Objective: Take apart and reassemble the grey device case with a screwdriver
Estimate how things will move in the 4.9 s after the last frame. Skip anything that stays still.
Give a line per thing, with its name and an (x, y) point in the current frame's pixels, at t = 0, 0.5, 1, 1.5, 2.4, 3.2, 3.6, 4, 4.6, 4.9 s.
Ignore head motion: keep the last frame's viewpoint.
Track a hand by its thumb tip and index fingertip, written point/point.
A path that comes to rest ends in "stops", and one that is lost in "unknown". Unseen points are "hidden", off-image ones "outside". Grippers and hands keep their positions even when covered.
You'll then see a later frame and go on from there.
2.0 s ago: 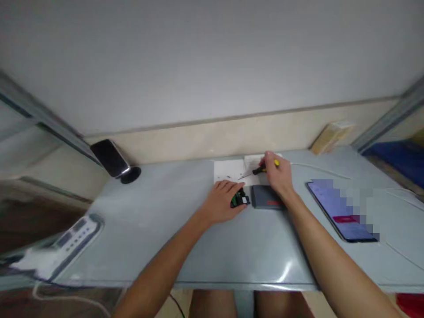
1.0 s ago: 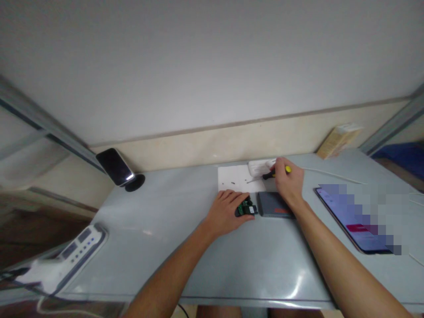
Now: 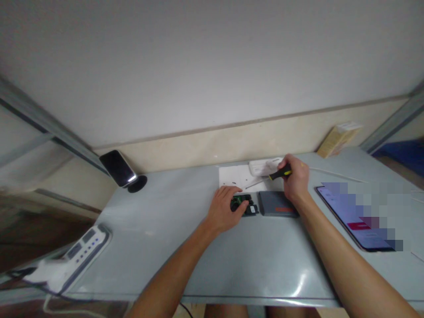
black and yellow screwdriver: (279, 174) (270, 177) (267, 175) (263, 181) (258, 185) (255, 184) (256, 182) (257, 181) (256, 184) (257, 186)
left hand: (246, 202)/(243, 192) (242, 195)/(243, 196) (245, 199)/(243, 189) (255, 217)/(251, 190) (256, 214)/(252, 195) stops
right hand: (287, 155)/(281, 168) (276, 158)/(272, 173) (270, 158)/(268, 166) (261, 167)/(262, 174) (254, 173)/(256, 179) (250, 177)/(246, 181) (260, 170)/(259, 177) (263, 175)/(254, 176) (261, 171)/(259, 176) (264, 176)/(264, 184)

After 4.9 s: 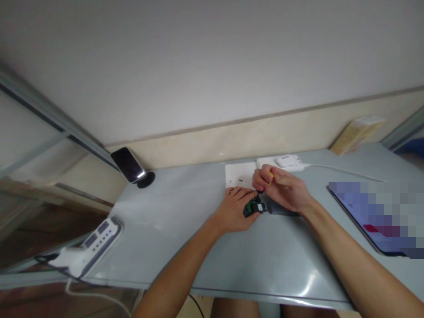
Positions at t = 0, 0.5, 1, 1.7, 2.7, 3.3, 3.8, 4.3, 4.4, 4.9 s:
right hand: (273, 174)/(273, 182) (269, 167)/(268, 167) (270, 164)/(265, 170) (273, 159)/(263, 163) (277, 161)/(274, 168) (275, 169)/(278, 169) (270, 170)/(273, 169) (273, 169)/(268, 168) (265, 172)/(267, 167) (267, 172)/(272, 173)

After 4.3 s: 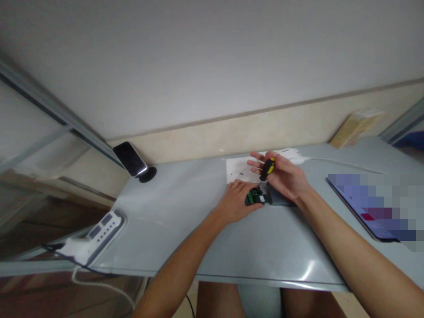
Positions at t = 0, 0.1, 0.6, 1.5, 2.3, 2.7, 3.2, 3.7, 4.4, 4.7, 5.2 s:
black and yellow screwdriver: (266, 170) (268, 173) (270, 173) (269, 171) (269, 167) (269, 164) (266, 165) (280, 165) (281, 158) (275, 158) (273, 161)
left hand: (263, 205)/(259, 189) (263, 206)/(259, 190) (263, 206)/(258, 190) (263, 205)/(256, 196) (262, 205)/(256, 193) (262, 205)/(257, 193) (262, 204)/(256, 193) (250, 190)/(250, 188) (245, 184)/(249, 187) (245, 183)/(246, 180) (244, 181)/(243, 184)
right hand: (273, 159)/(269, 159) (266, 161)/(268, 158) (268, 161)/(272, 163) (277, 152)/(276, 160) (279, 146)/(269, 156) (283, 145)/(266, 151) (262, 154)/(263, 157) (283, 149)/(281, 158) (290, 145)/(286, 151) (282, 146)/(278, 153) (280, 147)/(277, 155)

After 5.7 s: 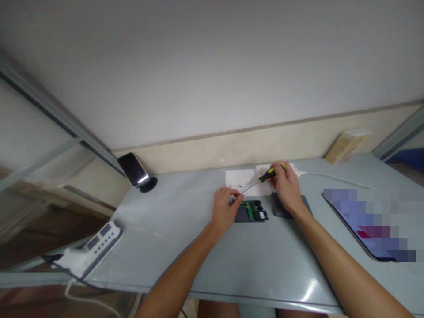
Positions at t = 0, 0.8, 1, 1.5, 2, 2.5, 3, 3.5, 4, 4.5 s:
black and yellow screwdriver: (268, 175) (268, 175) (268, 175) (266, 177) (258, 182) (256, 183) (249, 187) (250, 186) (242, 180) (242, 184)
left hand: (241, 194)/(240, 198) (240, 193)/(241, 195) (240, 194)/(242, 194) (243, 196)/(242, 198) (233, 190)/(234, 199) (237, 194)/(238, 203) stops
right hand: (273, 161)/(272, 169) (274, 163)/(272, 169) (274, 163)/(273, 168) (272, 164)/(270, 168) (260, 171)/(260, 173) (257, 174)/(256, 175) (248, 185)/(240, 177) (245, 183)/(257, 179) (239, 174)/(240, 173) (237, 182)/(237, 182)

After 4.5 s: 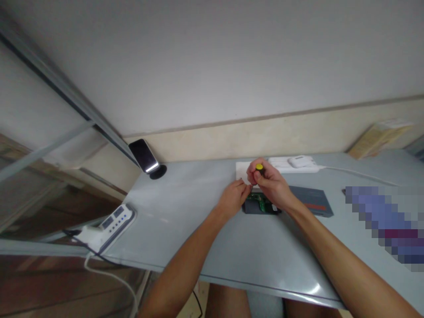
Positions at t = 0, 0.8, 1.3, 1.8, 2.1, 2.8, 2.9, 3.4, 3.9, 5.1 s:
right hand: (252, 171)/(252, 172) (253, 170)/(259, 171) (260, 168)/(266, 172) (275, 156)/(262, 168) (262, 165)/(258, 175) (266, 162)/(263, 169) (263, 164)/(266, 170) (265, 160)/(261, 163) (264, 159)/(257, 169) (262, 163)/(259, 173)

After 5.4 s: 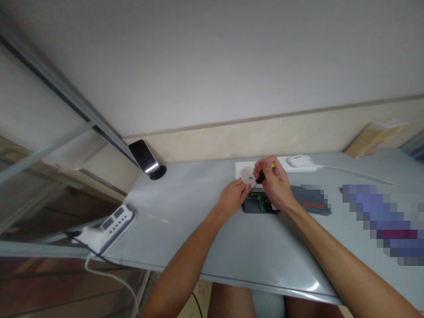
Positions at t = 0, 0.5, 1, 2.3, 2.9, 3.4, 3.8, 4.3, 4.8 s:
right hand: (267, 161)/(263, 170) (264, 163)/(261, 170) (265, 161)/(258, 169) (269, 163)/(263, 169) (268, 164)/(261, 171) (264, 165)/(260, 172) (261, 162)/(261, 169) (264, 163)/(255, 171) (259, 165)/(258, 175)

